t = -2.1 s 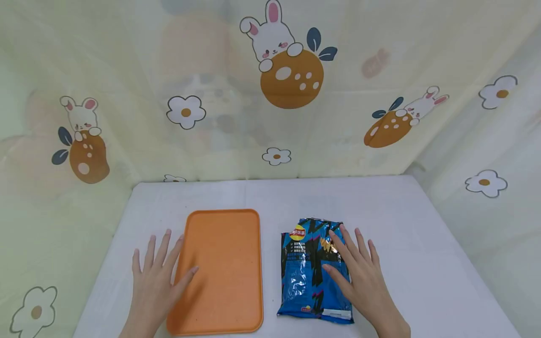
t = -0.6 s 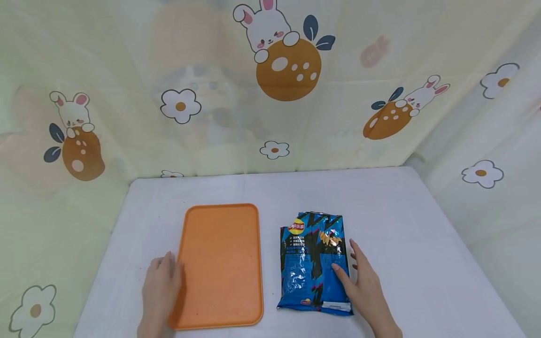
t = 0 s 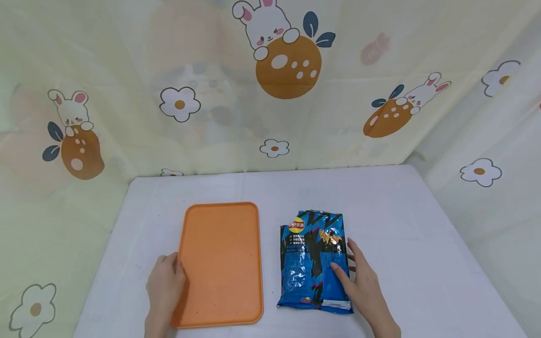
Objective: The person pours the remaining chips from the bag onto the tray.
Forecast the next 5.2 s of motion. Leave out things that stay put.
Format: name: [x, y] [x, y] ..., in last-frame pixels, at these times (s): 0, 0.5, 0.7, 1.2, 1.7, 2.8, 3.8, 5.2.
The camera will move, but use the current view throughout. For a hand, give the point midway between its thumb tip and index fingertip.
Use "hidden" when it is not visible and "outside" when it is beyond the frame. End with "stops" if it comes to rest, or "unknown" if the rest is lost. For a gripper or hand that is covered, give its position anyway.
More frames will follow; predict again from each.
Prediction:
blue chip bag: [314, 260] [314, 260] [314, 260] [312, 263] [313, 258] [297, 234] [266, 228] [253, 217]
right hand: [346, 247] [346, 248] [347, 251] [341, 260] [341, 255] [327, 239] [291, 224] [278, 218]

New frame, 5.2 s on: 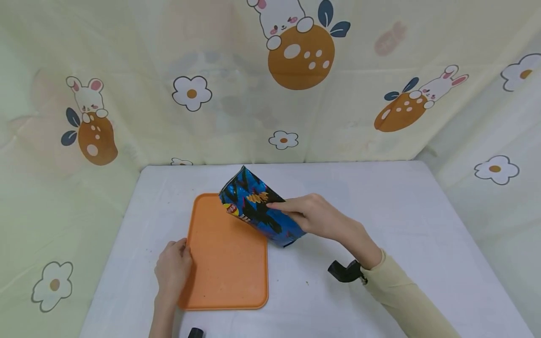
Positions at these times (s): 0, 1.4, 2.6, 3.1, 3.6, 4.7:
blue chip bag: [261, 207] [268, 231] [268, 227] [264, 217] [268, 223] [264, 221]
right hand: [286, 209] [281, 223] [282, 221] [283, 215] [282, 218] [276, 217]

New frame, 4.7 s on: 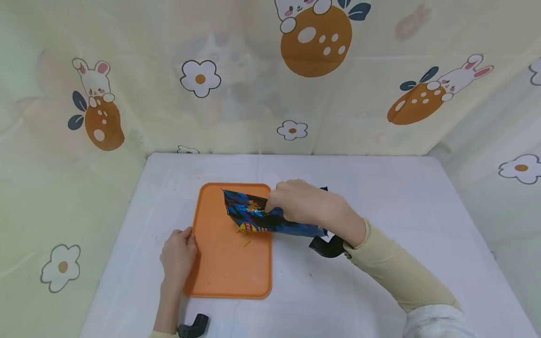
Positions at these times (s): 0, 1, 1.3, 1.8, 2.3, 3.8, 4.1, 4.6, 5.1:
blue chip bag: [272, 213] [272, 210] [273, 208] [276, 208] [275, 208] [280, 208] [280, 210] [278, 206] [278, 203]
right hand: [286, 210] [287, 204] [289, 204] [291, 204] [289, 205] [296, 201] [295, 204] [297, 199] [303, 198]

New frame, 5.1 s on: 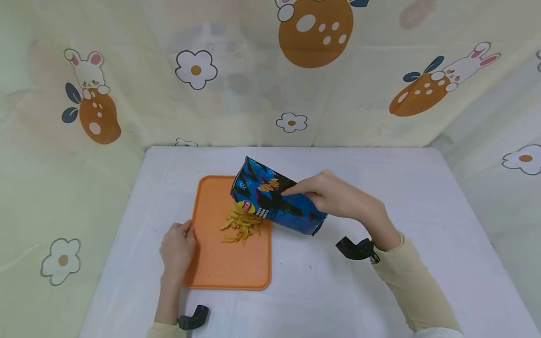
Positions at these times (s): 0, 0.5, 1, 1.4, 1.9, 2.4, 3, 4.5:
blue chip bag: [276, 198] [280, 197] [301, 197] [320, 203] [341, 209] [373, 214] [359, 216] [322, 227]
right hand: [302, 193] [311, 196] [329, 200] [342, 206] [365, 214] [389, 213] [365, 205] [289, 225]

